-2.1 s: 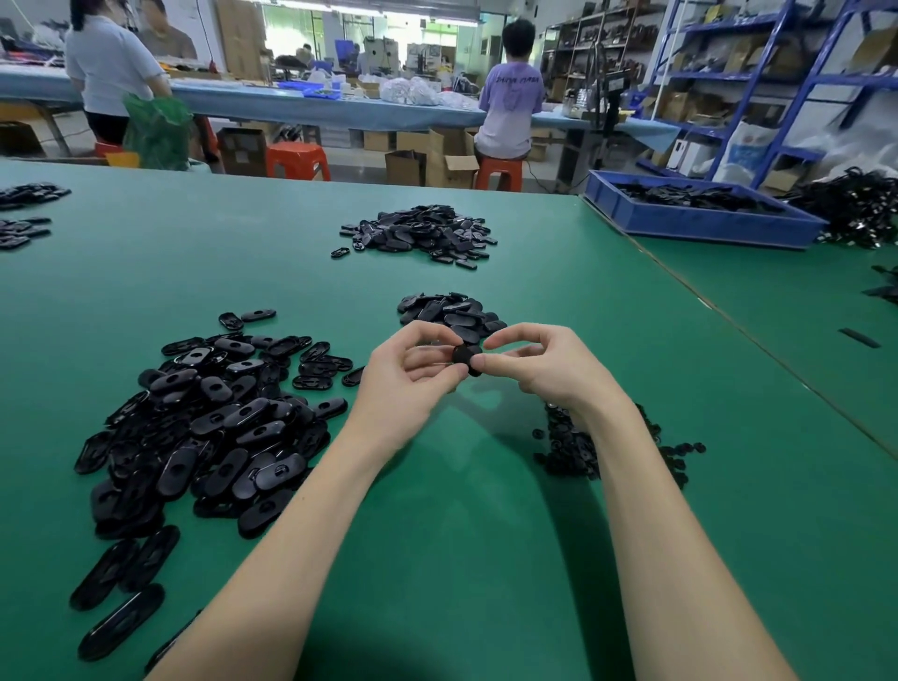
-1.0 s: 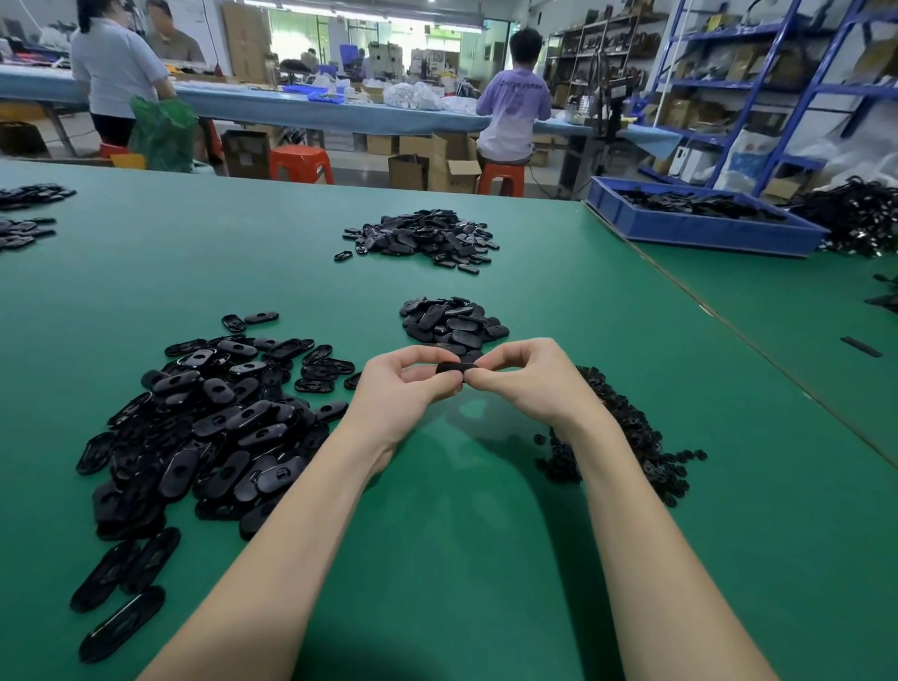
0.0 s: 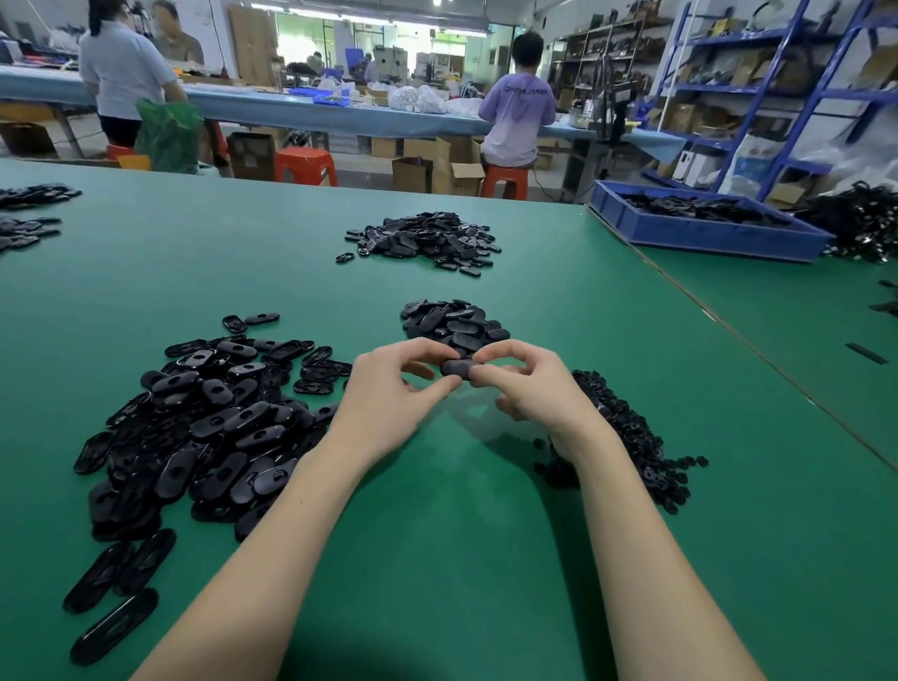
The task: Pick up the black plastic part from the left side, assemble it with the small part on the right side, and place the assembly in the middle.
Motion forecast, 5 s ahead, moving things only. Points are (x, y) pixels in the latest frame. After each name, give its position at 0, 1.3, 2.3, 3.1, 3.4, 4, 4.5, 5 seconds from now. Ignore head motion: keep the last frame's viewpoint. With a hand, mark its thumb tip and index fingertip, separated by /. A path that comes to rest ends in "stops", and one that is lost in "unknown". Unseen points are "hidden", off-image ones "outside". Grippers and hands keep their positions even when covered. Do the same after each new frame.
black oval plastic part: hidden hidden (319, 370) (483, 391) (478, 393) (469, 381) (469, 378) (473, 372)
small black round insert: hidden hidden hidden hidden hidden (491, 371) (477, 363) (473, 361)
left hand: (457, 378)/(460, 362) (394, 355)/(400, 358) (308, 372)/(317, 367) (482, 407)/(481, 388) (474, 412)/(475, 390) (466, 395)/(459, 384) (455, 378)/(470, 357) (458, 374)/(457, 362)
right hand: (471, 369)/(476, 365) (425, 391)/(427, 391) (392, 406)/(380, 406) (508, 387)/(510, 402) (529, 449)/(525, 430) (499, 372)/(484, 370) (481, 376)/(479, 365) (478, 360)/(479, 358)

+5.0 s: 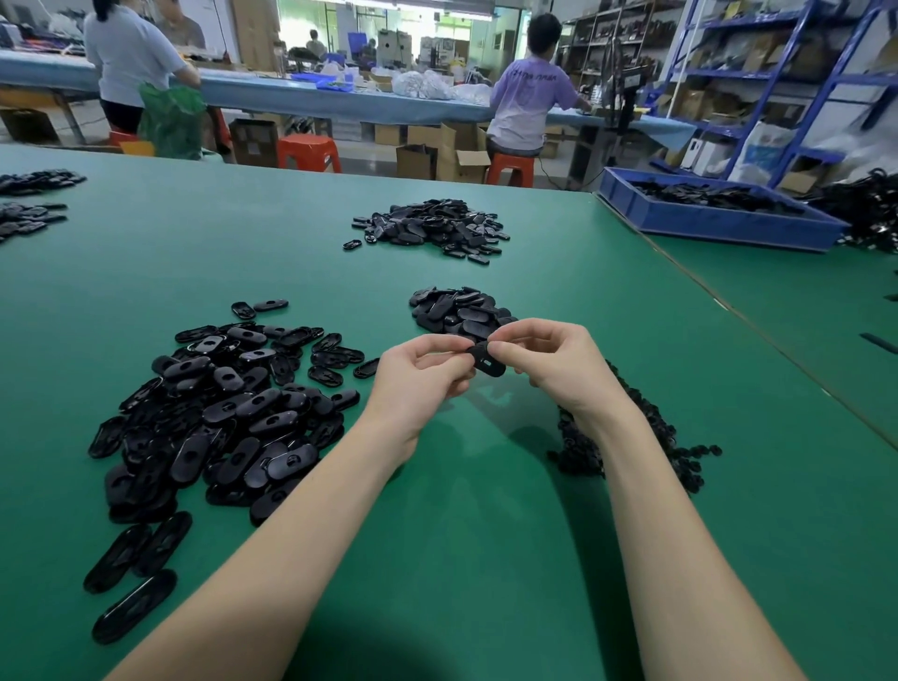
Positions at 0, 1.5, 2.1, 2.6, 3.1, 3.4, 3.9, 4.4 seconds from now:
black oval plastic part: (485, 359) (476, 356) (468, 362) (467, 352) (465, 296) hidden hidden hidden
left hand: (470, 361)/(469, 349) (471, 369)/(466, 356) (468, 374)/(460, 361) (466, 360)/(463, 349) (477, 286)/(466, 290) (469, 305)/(459, 300) (428, 364)/(432, 368) (299, 348)/(334, 342)
right hand: (490, 347)/(491, 345) (476, 365)/(486, 360) (475, 373)/(492, 371) (494, 351)/(502, 339) (503, 353)/(504, 349) (498, 359)/(498, 357) (462, 387)/(463, 387) (414, 391)/(412, 395)

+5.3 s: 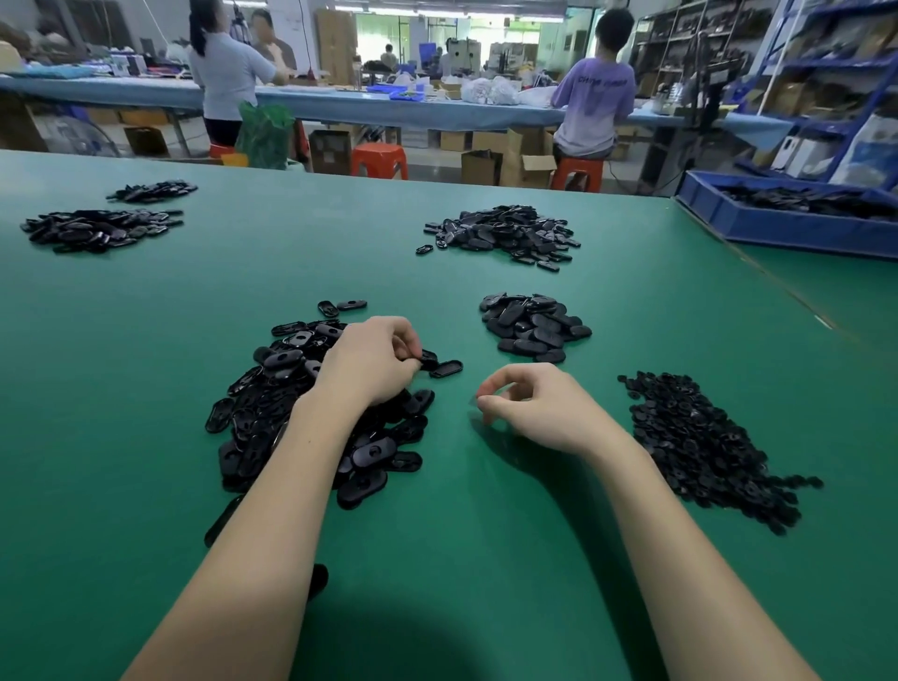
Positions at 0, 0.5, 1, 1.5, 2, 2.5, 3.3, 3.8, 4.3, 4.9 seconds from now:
black oval plastic part: (421, 361) (556, 365) (566, 384) (561, 381) (558, 367) stops
small black round insert: hidden hidden hidden (622, 386) (567, 357) (568, 359) (565, 357) (563, 356) (562, 355) hidden
left hand: (412, 363)/(417, 357) (550, 375)/(550, 361) (564, 395)/(560, 366) (559, 391)/(560, 365) (557, 380)/(561, 352) (559, 378)/(565, 350) (557, 373)/(558, 343) (557, 373)/(562, 346) (559, 373)/(567, 348) (559, 376)/(556, 355)
right hand: (482, 398)/(480, 402) (573, 366)/(565, 362) (647, 418)/(639, 406) (620, 383)/(620, 386) (571, 372)/(577, 364) (564, 371)/(577, 363) (575, 365)/(569, 356) (565, 358)/(567, 355) (561, 357)/(567, 353) (560, 363)/(567, 361)

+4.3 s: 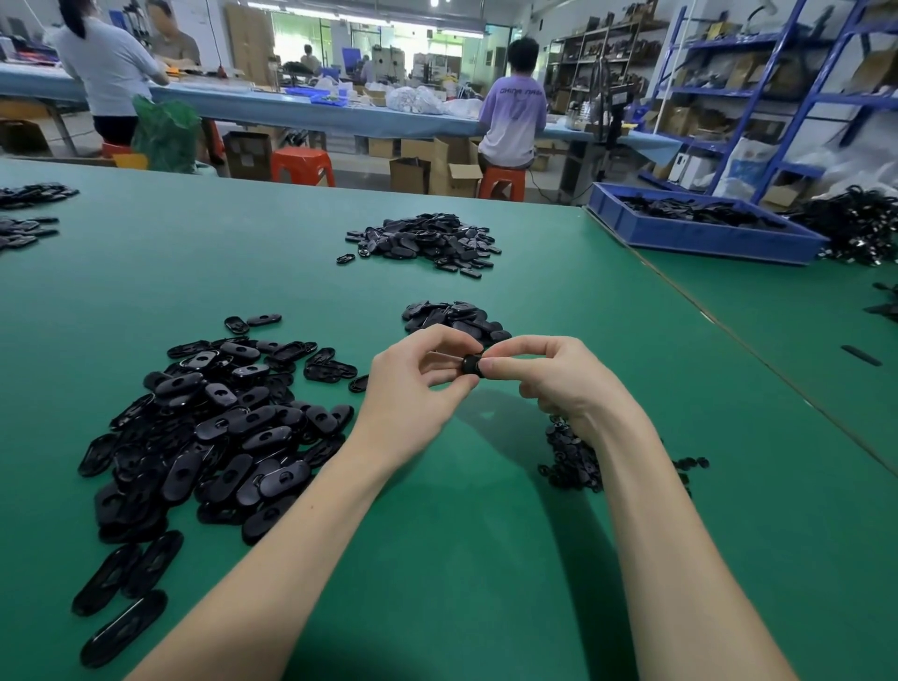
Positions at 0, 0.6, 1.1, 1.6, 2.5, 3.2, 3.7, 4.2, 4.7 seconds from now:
black oval plastic part: (471, 365) (469, 368) (464, 367) (463, 370) (460, 314) hidden hidden hidden hidden
left hand: (474, 380)/(479, 356) (474, 383)/(470, 362) (471, 380)/(467, 362) (466, 386)/(462, 367) (467, 313)/(461, 309) (465, 368)/(463, 365) (344, 361)/(360, 355) (320, 375)/(327, 356) (333, 369)/(338, 363)
right hand: (475, 364)/(481, 359) (474, 370)/(481, 367) (475, 372)/(484, 371) (473, 378)/(485, 376) (480, 371)/(480, 385) (469, 385)/(472, 400) (441, 402)/(442, 413) (423, 407)/(422, 416) (422, 402)/(424, 413)

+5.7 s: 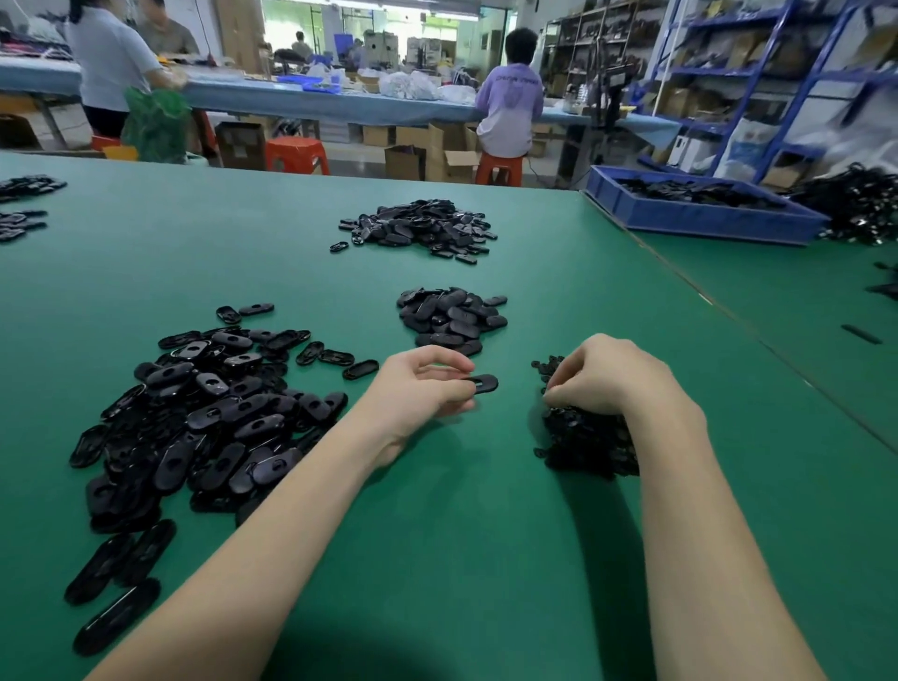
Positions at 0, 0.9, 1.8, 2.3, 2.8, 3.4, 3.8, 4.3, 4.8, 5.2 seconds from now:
black oval plastic part: (480, 383) (477, 373) (474, 362) (470, 368) (464, 370) (459, 374) (441, 308) (454, 295) hidden hidden
left hand: (469, 395)/(471, 376) (467, 390)/(471, 361) (475, 376)/(470, 354) (465, 380)/(463, 359) (465, 382)/(460, 371) (460, 384)/(456, 374) (462, 311)/(453, 305) (458, 280)/(446, 289) (444, 356)/(442, 356) (322, 337)/(342, 334)
right hand: (550, 398)/(546, 391) (486, 374)/(491, 366) (483, 364)/(485, 362) (470, 373)/(487, 374) (470, 379)/(481, 378) (464, 383)/(479, 382) (484, 341)/(491, 349) (475, 360)/(477, 368) (453, 368)/(459, 375) (421, 379)/(426, 385)

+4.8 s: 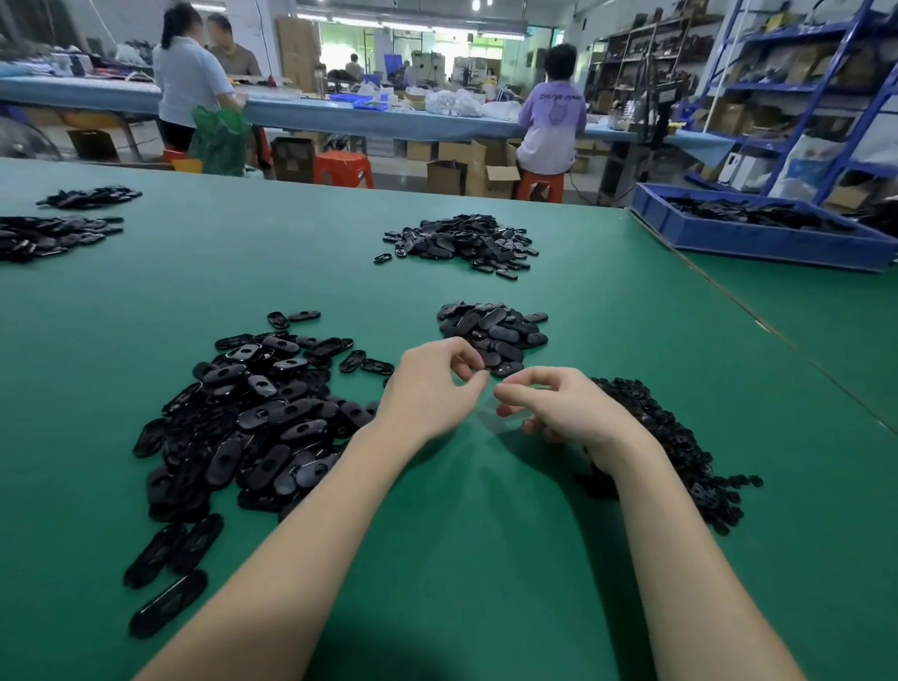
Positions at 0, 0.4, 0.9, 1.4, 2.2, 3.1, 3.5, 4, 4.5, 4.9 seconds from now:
black oval plastic part: (376, 366) (376, 366) (376, 366) (507, 382) (508, 394) (505, 389) (502, 388) (506, 390) (499, 377) (498, 375)
left hand: (483, 373)/(481, 372) (365, 347)/(384, 345) (368, 364)/(374, 360) (500, 386)/(501, 377) (501, 408)/(506, 385) (490, 400)/(501, 383) (492, 402)/(503, 382) (493, 398)/(509, 381) (496, 389)/(499, 373) (499, 385)/(497, 371)
right hand: (493, 385)/(498, 393) (459, 394)/(464, 400) (449, 402)/(454, 409) (520, 390)/(520, 397) (588, 422)/(584, 420) (519, 388)/(516, 387) (517, 389)/(515, 388) (509, 392)/(517, 384) (502, 383)/(513, 383) (505, 387)/(518, 390)

